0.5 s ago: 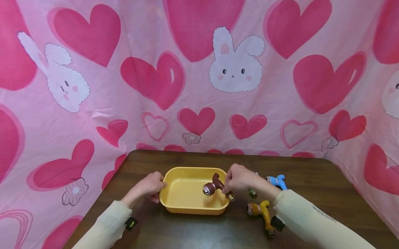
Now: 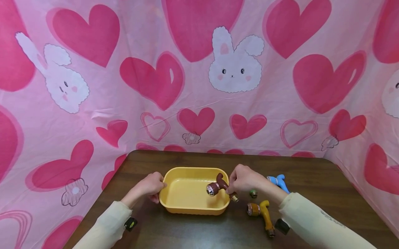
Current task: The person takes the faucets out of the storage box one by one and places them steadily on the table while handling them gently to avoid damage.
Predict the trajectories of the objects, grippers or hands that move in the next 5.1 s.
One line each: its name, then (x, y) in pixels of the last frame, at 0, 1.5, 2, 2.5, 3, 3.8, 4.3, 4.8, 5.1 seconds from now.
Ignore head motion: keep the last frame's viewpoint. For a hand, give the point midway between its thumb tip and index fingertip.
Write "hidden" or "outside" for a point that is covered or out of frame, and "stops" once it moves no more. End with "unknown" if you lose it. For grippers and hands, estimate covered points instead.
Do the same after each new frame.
dark red faucet: (221, 185) (234, 189) (236, 192) (239, 190) (244, 191) (249, 193) (254, 195) (257, 197) (259, 197)
right hand: (229, 194) (241, 201) (243, 204) (247, 204) (250, 204) (257, 207) (261, 208) (265, 210) (268, 211)

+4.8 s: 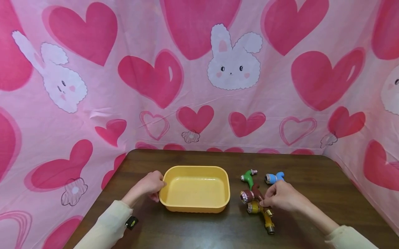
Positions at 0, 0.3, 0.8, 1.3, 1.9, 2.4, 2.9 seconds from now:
dark red faucet: (257, 194) (259, 195) (265, 197) (270, 199) (274, 200) (277, 201) hidden
right hand: (265, 208) (267, 209) (274, 211) (279, 212) (283, 213) (286, 214) unknown

